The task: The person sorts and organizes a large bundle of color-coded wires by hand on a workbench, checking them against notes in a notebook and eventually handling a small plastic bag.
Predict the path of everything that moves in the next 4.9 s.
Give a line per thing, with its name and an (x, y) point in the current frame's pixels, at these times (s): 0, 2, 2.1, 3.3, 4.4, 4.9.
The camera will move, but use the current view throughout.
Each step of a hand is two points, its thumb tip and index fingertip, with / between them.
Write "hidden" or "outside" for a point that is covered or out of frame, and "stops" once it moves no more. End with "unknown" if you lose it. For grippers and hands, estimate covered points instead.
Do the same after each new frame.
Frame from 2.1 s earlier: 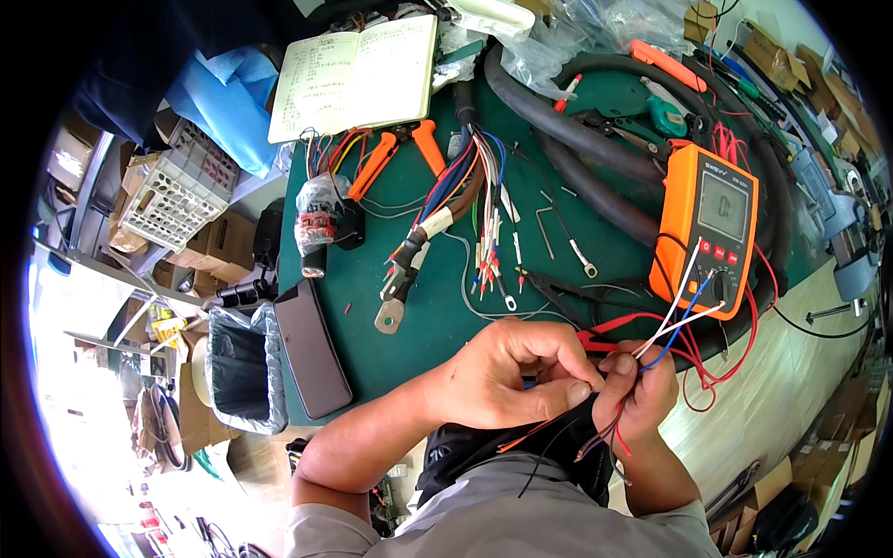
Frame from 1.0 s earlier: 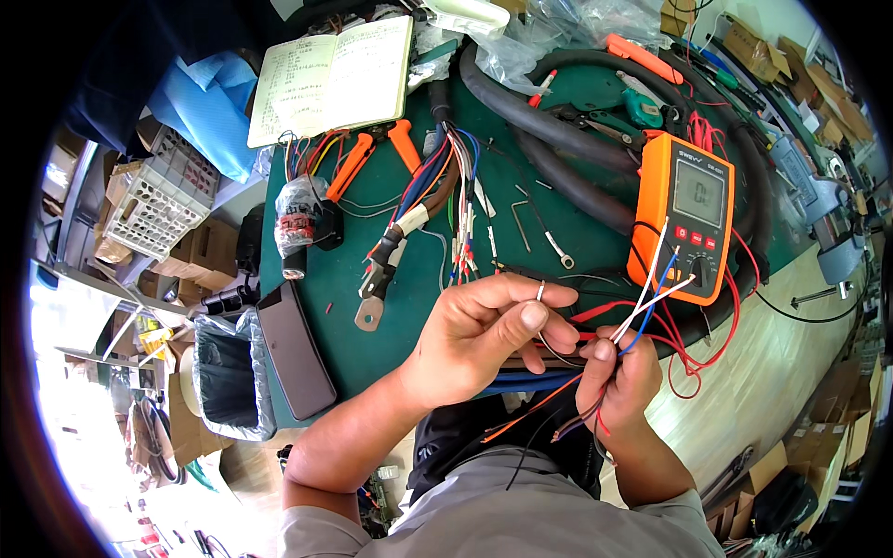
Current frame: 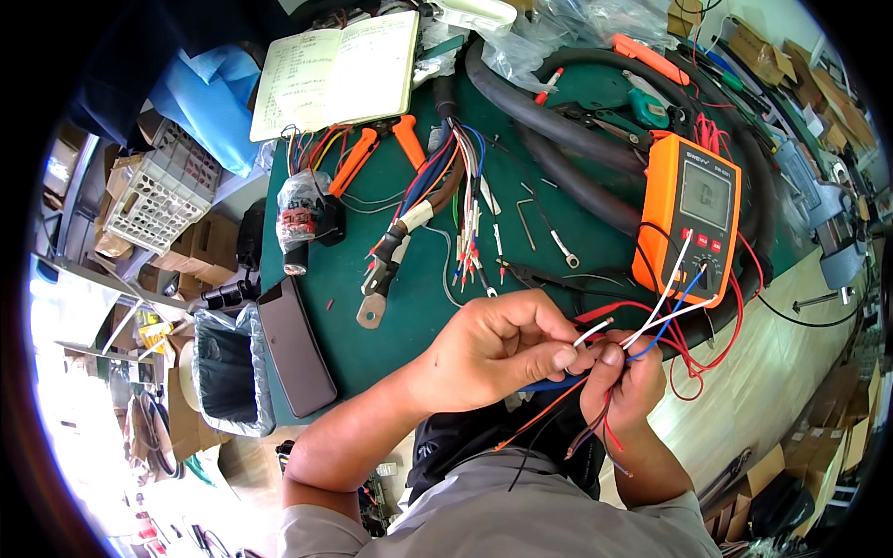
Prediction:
bundle of thin color-coded wires: (600, 363) (584, 348) (583, 345) (570, 335) (546, 349) (552, 337)
left hand: (564, 356)/(567, 345) (547, 323)/(558, 311) (547, 325)/(560, 311) (547, 295)/(555, 299) (552, 307)/(553, 295) (543, 295)/(547, 288)
right hand: (602, 345)/(613, 338) (571, 352)/(584, 317) (573, 348)/(584, 316) (553, 326)/(581, 299) (560, 337)/(563, 327) (570, 328)/(585, 308)

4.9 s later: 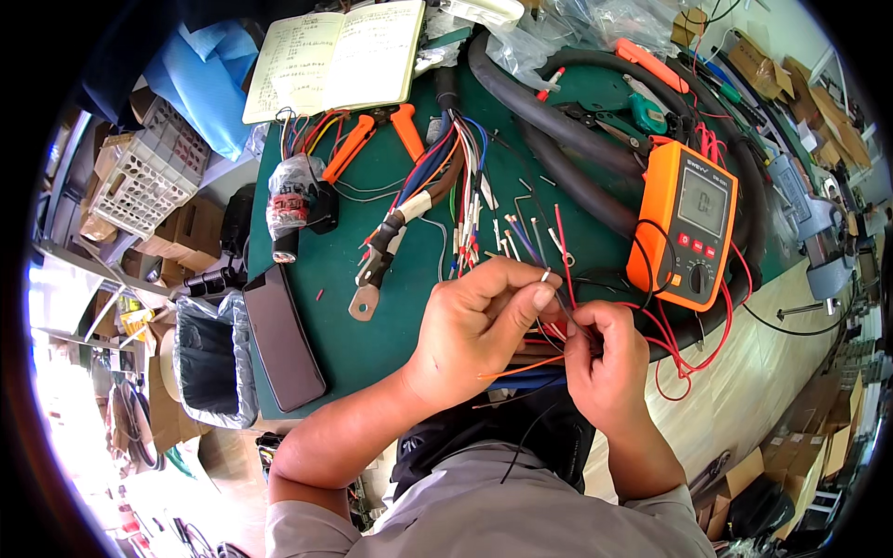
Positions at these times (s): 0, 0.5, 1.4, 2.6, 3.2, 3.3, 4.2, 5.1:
bundle of thin color-coded wires: (548, 335) (564, 340) (561, 340) (572, 345) (571, 344) (570, 344) (572, 348) (558, 341)
cable harness with metal lugs and crimped terminals: (435, 188) (435, 188) (435, 188) (403, 178) (414, 177) (414, 177) (413, 177) (396, 176)
left hand: (543, 292)/(546, 286) (544, 295)/(552, 288) (552, 281)/(556, 290) (564, 301)/(563, 309) (561, 298)/(560, 308) (562, 298)/(560, 309) (564, 295)/(563, 305) (547, 291)/(548, 303)
right hand: (565, 326)/(582, 306) (555, 335)/(568, 316) (598, 318)/(601, 261) (420, 148)/(413, 145) (521, 139)/(507, 131) (502, 151)/(481, 148) (492, 137)/(487, 146) (671, 118)/(684, 126)

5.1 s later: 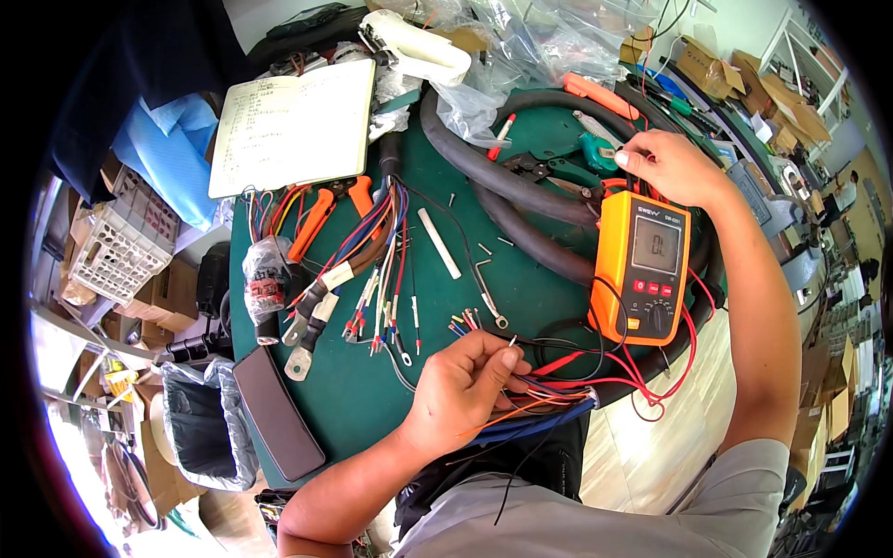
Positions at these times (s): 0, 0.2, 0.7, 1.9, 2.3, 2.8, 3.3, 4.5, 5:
bundle of thin color-coded wires: (527, 393) (529, 394) (517, 396) (534, 394) (547, 390) (543, 395) (547, 391) (553, 394) (554, 395)
open notebook with handwritten notes: (294, 128) (294, 128) (294, 128) (294, 128) (289, 132) (288, 131) (285, 70) (312, 72) (322, 85)
left hand: (511, 352)/(514, 359) (505, 352)/(509, 357) (493, 351)/(494, 359) (515, 356)/(513, 359) (534, 360)/(531, 357) (531, 360)/(525, 357) (534, 362)/(530, 359) stops
right hand: (619, 158)/(633, 161) (648, 162)/(654, 153) (716, 277)/(717, 265) (510, 137)/(504, 92) (352, 139)/(376, 148) (345, 155)/(370, 167) (325, 36)/(340, 56) (351, 51)/(359, 70) (372, 93)/(394, 114)

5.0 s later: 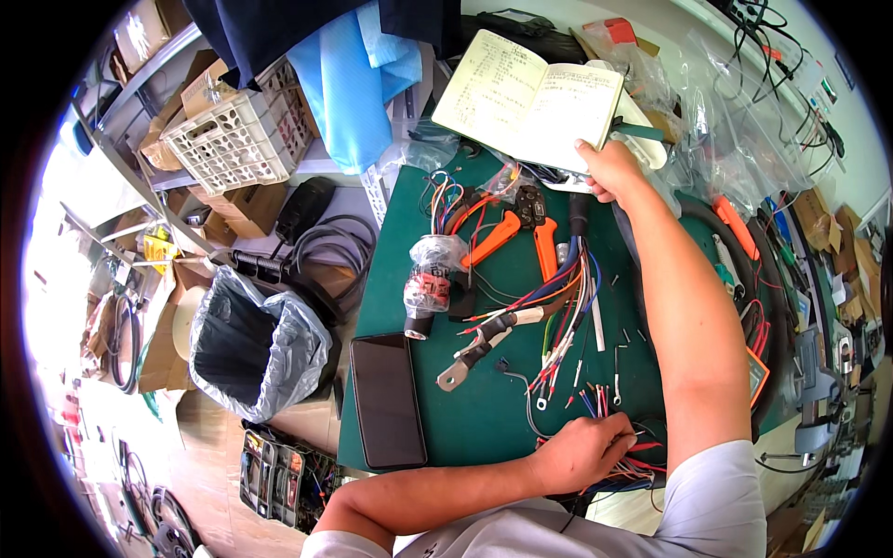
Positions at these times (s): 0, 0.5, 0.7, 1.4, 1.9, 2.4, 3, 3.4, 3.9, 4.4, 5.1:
small clear zip bag: (421, 148) (421, 148) (396, 155) (403, 158) (423, 126) (592, 187) (590, 241) (620, 213) (673, 275) (696, 313) (674, 386)
left hand: (629, 443)/(624, 436) (629, 443)/(626, 435) (629, 446)/(631, 430) (630, 449)/(626, 443) (637, 442)/(630, 436) (629, 439)/(623, 435) (629, 444)/(624, 440) (630, 442)/(624, 437) (622, 439)/(620, 436) (622, 428)/(621, 424) (633, 416)/(620, 428)
right hand: (580, 142)/(588, 170) (489, 119)/(489, 117) (399, 165)/(404, 161) (402, 213)/(398, 170) (424, 209)/(426, 155) (619, 248)/(613, 212) (611, 213)/(611, 201) (649, 182)/(660, 185) (712, 260)/(719, 272) (747, 304)/(742, 311) (737, 364)/(728, 368)

